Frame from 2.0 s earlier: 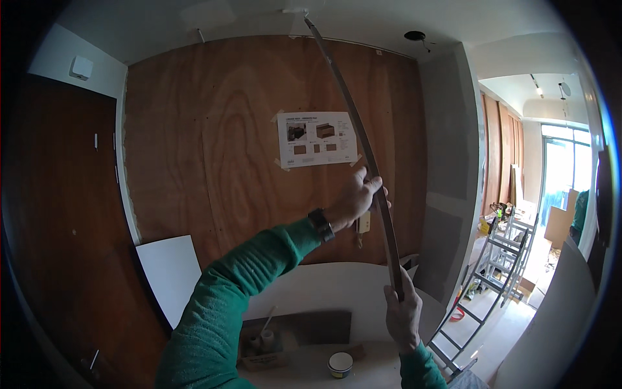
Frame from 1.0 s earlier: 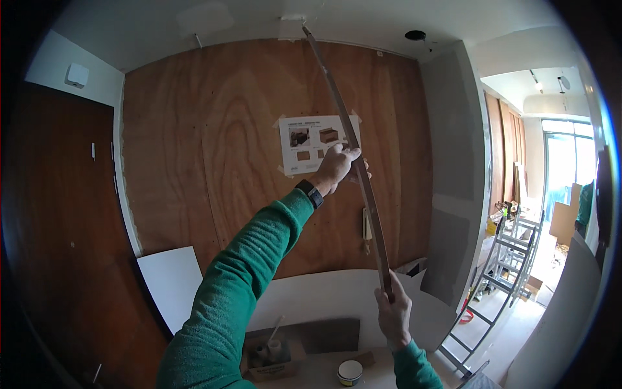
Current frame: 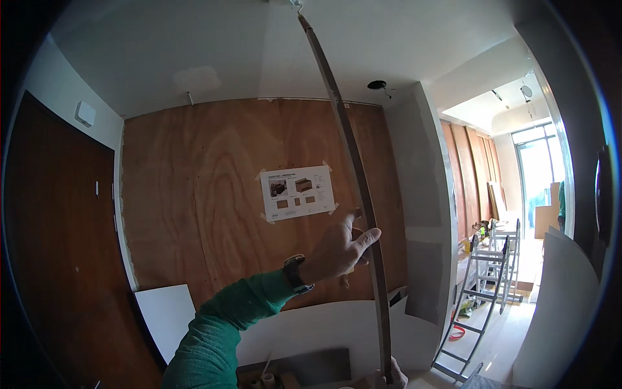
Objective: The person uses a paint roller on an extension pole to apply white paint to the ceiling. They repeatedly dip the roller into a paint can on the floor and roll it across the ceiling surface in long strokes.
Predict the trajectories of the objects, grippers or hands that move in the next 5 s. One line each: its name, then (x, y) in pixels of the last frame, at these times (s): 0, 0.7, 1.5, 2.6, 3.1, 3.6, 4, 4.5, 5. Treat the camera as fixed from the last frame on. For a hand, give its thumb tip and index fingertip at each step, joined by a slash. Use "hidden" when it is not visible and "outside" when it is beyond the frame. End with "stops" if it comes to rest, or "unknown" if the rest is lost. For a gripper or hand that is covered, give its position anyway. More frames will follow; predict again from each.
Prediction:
paint roller on long extension pole: (364, 194) (360, 200) (314, 208) (324, 203) (357, 191) (397, 191) (404, 192) (360, 198) (334, 197)
left hand: (376, 231)/(361, 214) (368, 230)/(355, 216) (322, 221)/(324, 223) (328, 199)/(328, 202) (369, 222)/(361, 209) (410, 238)/(390, 214) (417, 229)/(398, 209) (370, 219)/(363, 216) (342, 203)/(343, 204)
right hand: (378, 372)/(391, 355) (376, 374)/(388, 358) (339, 314)/(345, 295) (355, 322)/(360, 305) (381, 354)/(390, 338) (400, 366)/(410, 351) (412, 360)/(422, 344) (391, 332)/(398, 314) (362, 274)/(365, 261)

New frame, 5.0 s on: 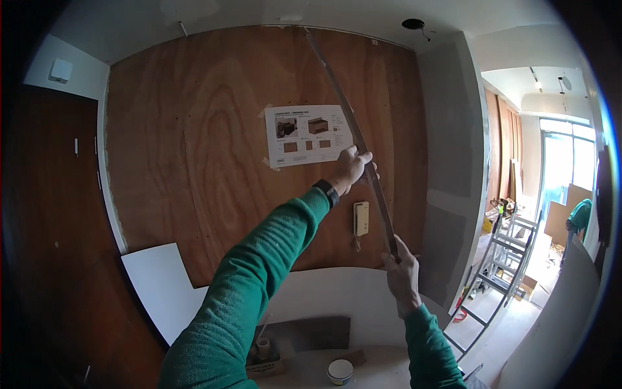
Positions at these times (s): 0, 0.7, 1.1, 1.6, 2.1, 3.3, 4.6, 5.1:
paint roller on long extension pole: (361, 143) (389, 140) (427, 143) (474, 143) (491, 154) (371, 139) (461, 141) (511, 136)
left hand: (371, 153)/(370, 155) (395, 144)/(392, 145) (441, 166)/(418, 153) (506, 207)/(477, 175) (511, 221)/(488, 185) (384, 158)/(380, 158) (482, 198)/(461, 177) (529, 230)/(512, 201)
right hand: (388, 256)/(394, 237) (418, 283)/(423, 263) (436, 324)/(443, 306) (445, 351)/(455, 334) (445, 358)/(456, 342) (400, 240)/(404, 224) (450, 336)/(456, 317) (466, 355)/(473, 340)

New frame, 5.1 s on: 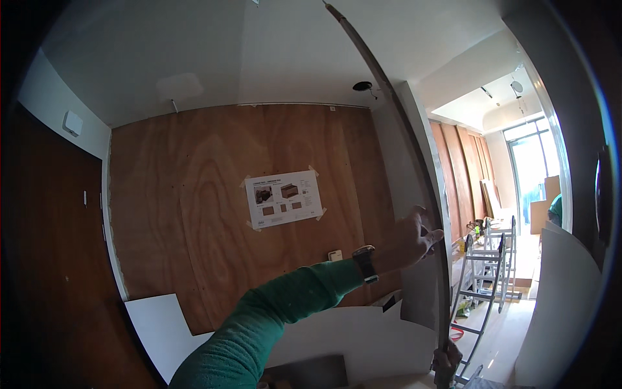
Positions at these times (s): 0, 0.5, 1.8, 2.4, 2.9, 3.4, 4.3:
paint roller on long extension pole: (423, 170) (394, 183) (295, 213) (283, 213) (315, 285) outside (409, 380)
left hand: (440, 233)/(426, 218) (412, 244)/(397, 225) (308, 247)/(310, 241) (293, 234)/(292, 227) (302, 270)/(305, 270) outside outside
right hand: (439, 350)/(443, 337) (417, 374)/(424, 360) (328, 323)/(332, 304) (313, 305)/(316, 291) outside outside outside

